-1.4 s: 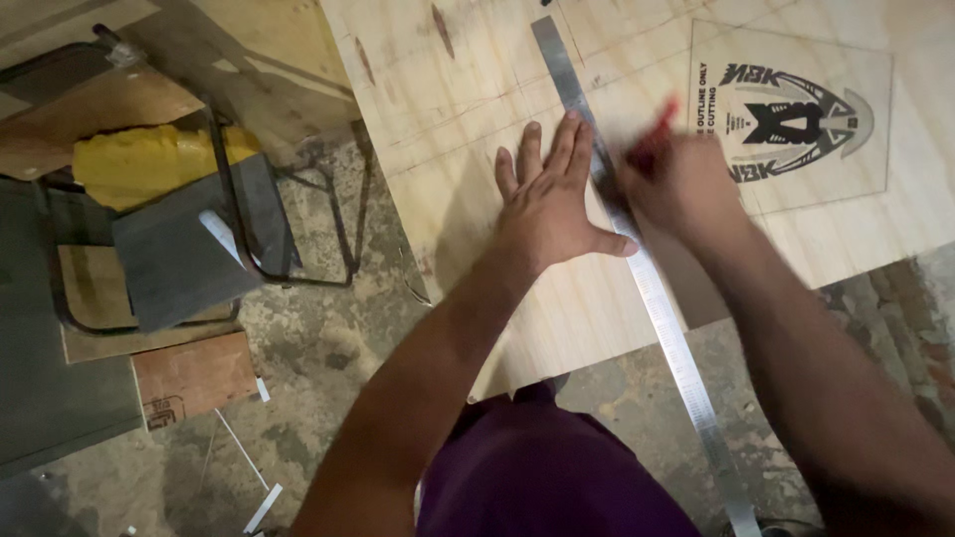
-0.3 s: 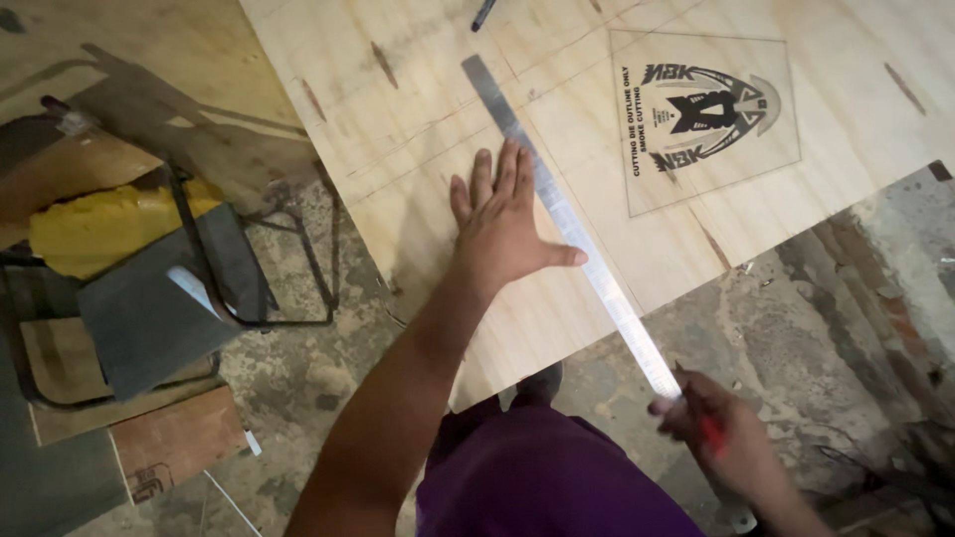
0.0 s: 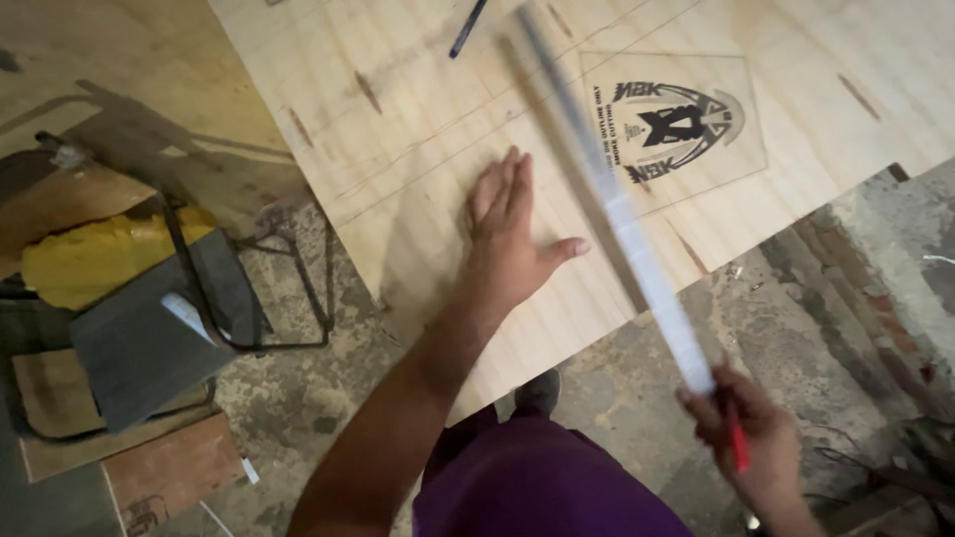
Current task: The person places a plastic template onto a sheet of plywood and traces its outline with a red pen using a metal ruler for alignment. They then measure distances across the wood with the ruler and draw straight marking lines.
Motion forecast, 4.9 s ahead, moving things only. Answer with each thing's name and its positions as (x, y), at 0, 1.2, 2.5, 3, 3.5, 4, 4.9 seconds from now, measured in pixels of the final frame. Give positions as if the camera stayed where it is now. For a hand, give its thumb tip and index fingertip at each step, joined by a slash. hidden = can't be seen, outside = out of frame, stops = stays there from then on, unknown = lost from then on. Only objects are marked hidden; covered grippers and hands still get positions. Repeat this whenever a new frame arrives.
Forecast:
long steel ruler: (639, 257) (544, 235) stops
red pen: (734, 428) (545, 319) (477, 337) (460, 349) (450, 359) stops
clear plastic template with black logo: (671, 127) (500, 206) (411, 281) (410, 260) (409, 255) (414, 256) (420, 252)
left hand: (586, 248)/(523, 153) (421, 267)/(416, 222) (385, 265)/(447, 254) (355, 239)/(415, 186) (361, 237)/(422, 176) (362, 238)/(419, 170) (364, 239)/(420, 168)
right hand: (688, 396)/(706, 374) (516, 305)/(564, 254) (442, 342)/(478, 281) (429, 330)/(487, 300) (429, 336)/(477, 317) stops

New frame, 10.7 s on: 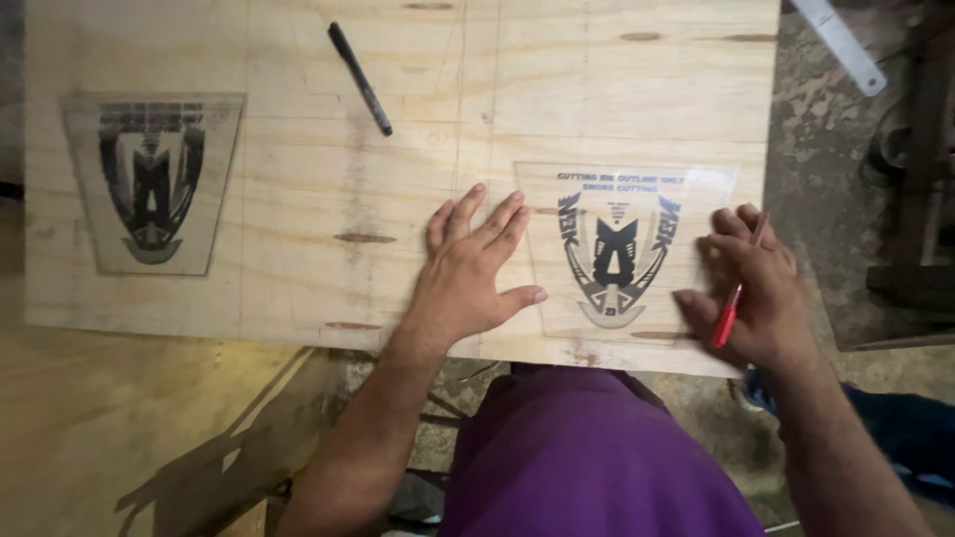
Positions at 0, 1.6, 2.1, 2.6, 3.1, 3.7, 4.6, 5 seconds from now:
long steel ruler: (833, 33) (761, 173) (749, 78) (889, 107) (757, 88) (775, 61) (919, 52) (849, 52)
red pen: (740, 283) hidden hidden hidden hidden outside outside outside
clear plastic template with black logo: (616, 249) (707, 213) stops
left hand: (541, 298)/(522, 211) (488, 435)/(495, 402) (628, 327)/(620, 334) (646, 299)/(614, 310) (652, 294)/(631, 301) (643, 324)/(625, 331) (694, 330)/(688, 344) (693, 333)/(688, 345)
right hand: (683, 298)/(709, 247) outside outside unknown

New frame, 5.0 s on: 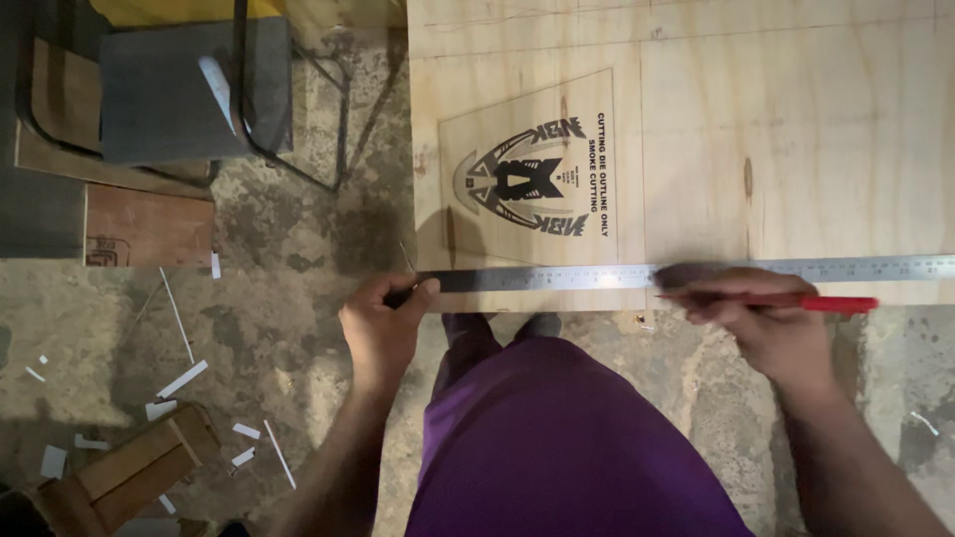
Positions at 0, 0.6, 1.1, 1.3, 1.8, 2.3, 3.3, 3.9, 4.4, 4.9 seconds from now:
long steel ruler: (694, 274) (693, 276) (693, 274) (691, 273) (690, 254) (669, 104) (654, 93) (654, 99) (658, 95) (702, 201)
red pen: (776, 301) (734, 313) (736, 312) (735, 307) (735, 270) (700, 96) (687, 102) (688, 105) (732, 117) (735, 264)
clear plastic template with black logo: (530, 178) (530, 178) (530, 178) (530, 178) (530, 178) (530, 178) (530, 178) (530, 178) (530, 178) (493, 161)
left hand: (430, 284)/(418, 283) (431, 285)/(418, 284) (431, 285)/(419, 287) (431, 287)/(420, 287) (420, 270)/(410, 271) (408, 122)/(392, 122) (404, 114)/(394, 119) (406, 114)/(395, 118) (449, 161)/(415, 134) (459, 232)/(456, 207)
right hand: (710, 293)/(696, 285) (659, 303)/(663, 295) (659, 299)/(662, 294) (657, 298)/(662, 289) (652, 269)/(658, 264) (627, 108)/(637, 103) (615, 110)/(630, 109) (619, 115)/(631, 116) (697, 73)/(696, 62) (714, 213)/(721, 219)

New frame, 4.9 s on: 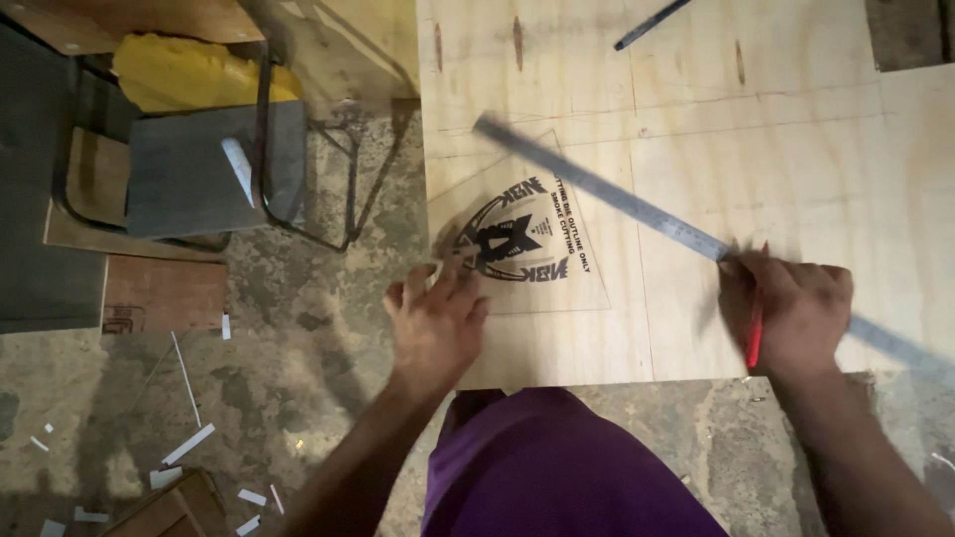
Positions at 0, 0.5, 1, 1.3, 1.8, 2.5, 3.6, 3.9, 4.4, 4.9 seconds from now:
long steel ruler: (716, 251) (604, 272) (612, 245) (607, 211) (601, 220) (602, 223) (604, 221) stops
red pen: (758, 310) (679, 369) (662, 437) (655, 423) (728, 381) (719, 379) (693, 381) (665, 290) (656, 134) (672, 204)
clear plastic template with black logo: (515, 236) (516, 209) stops
left hand: (483, 299)/(478, 275) (600, 242)/(565, 150) (610, 238)/(575, 133) (607, 260)/(590, 135) stops
right hand: (731, 262)/(738, 266) (626, 348)/(652, 287) (635, 395)/(646, 362) (618, 390)/(633, 342) (670, 357)/(669, 342) (658, 354)/(658, 340) (645, 352)/(650, 341) (632, 295)/(635, 295) (616, 145)/(621, 148) (626, 209)/(629, 199)

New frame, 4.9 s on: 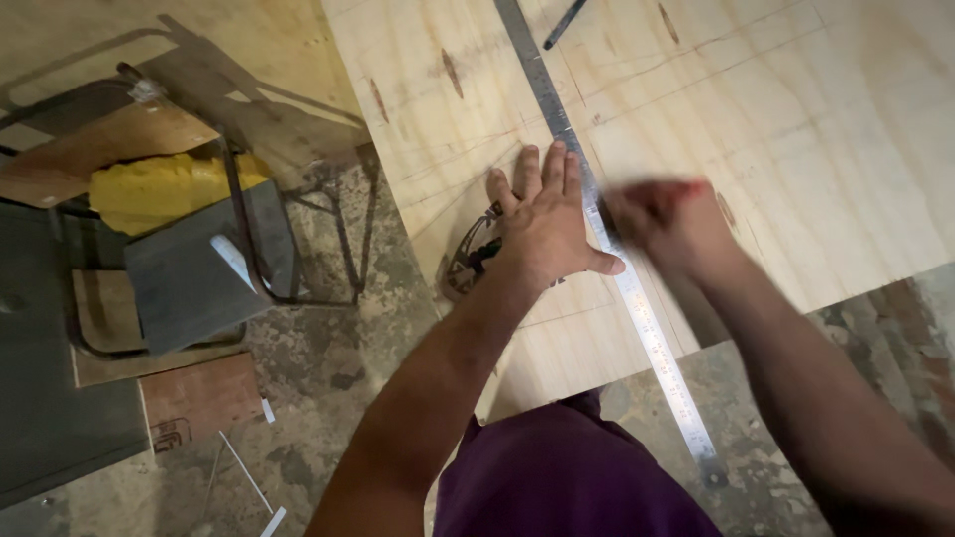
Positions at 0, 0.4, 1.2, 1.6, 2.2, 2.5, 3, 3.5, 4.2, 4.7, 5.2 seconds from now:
long steel ruler: (600, 224) (608, 221) (610, 225) (610, 217) (613, 210) (608, 194) (659, 219) (672, 190) stops
red pen: (668, 195) (772, 379) (674, 155) (704, 225) (773, 341) (826, 370) (770, 395) (597, 392) (430, 402) (490, 365) (486, 352)
clear plastic template with black logo: (507, 246) (507, 246) (507, 246) (507, 246) (507, 246) (507, 246) (514, 243) (477, 254) (468, 259) (469, 282) (459, 258)
left hand: (616, 277)/(566, 150) (619, 274)/(568, 147) (619, 273)/(572, 146) (622, 270)/(572, 143) (628, 270)/(575, 140) (633, 262)/(574, 138) (537, 256)/(516, 162) (480, 306)/(489, 206) (450, 276)/(534, 242) (453, 294)/(498, 224) (417, 232)/(491, 169)
right hand: (623, 212)/(623, 200) (712, 370)/(714, 356) (621, 148)/(622, 150) (649, 213)/(646, 212) (707, 315)/(705, 309) (746, 342)/(746, 333) (722, 371)/(755, 352) (579, 352)/(626, 332) (418, 373)/(461, 357) (461, 338)/(527, 332) (459, 324)/(520, 317)

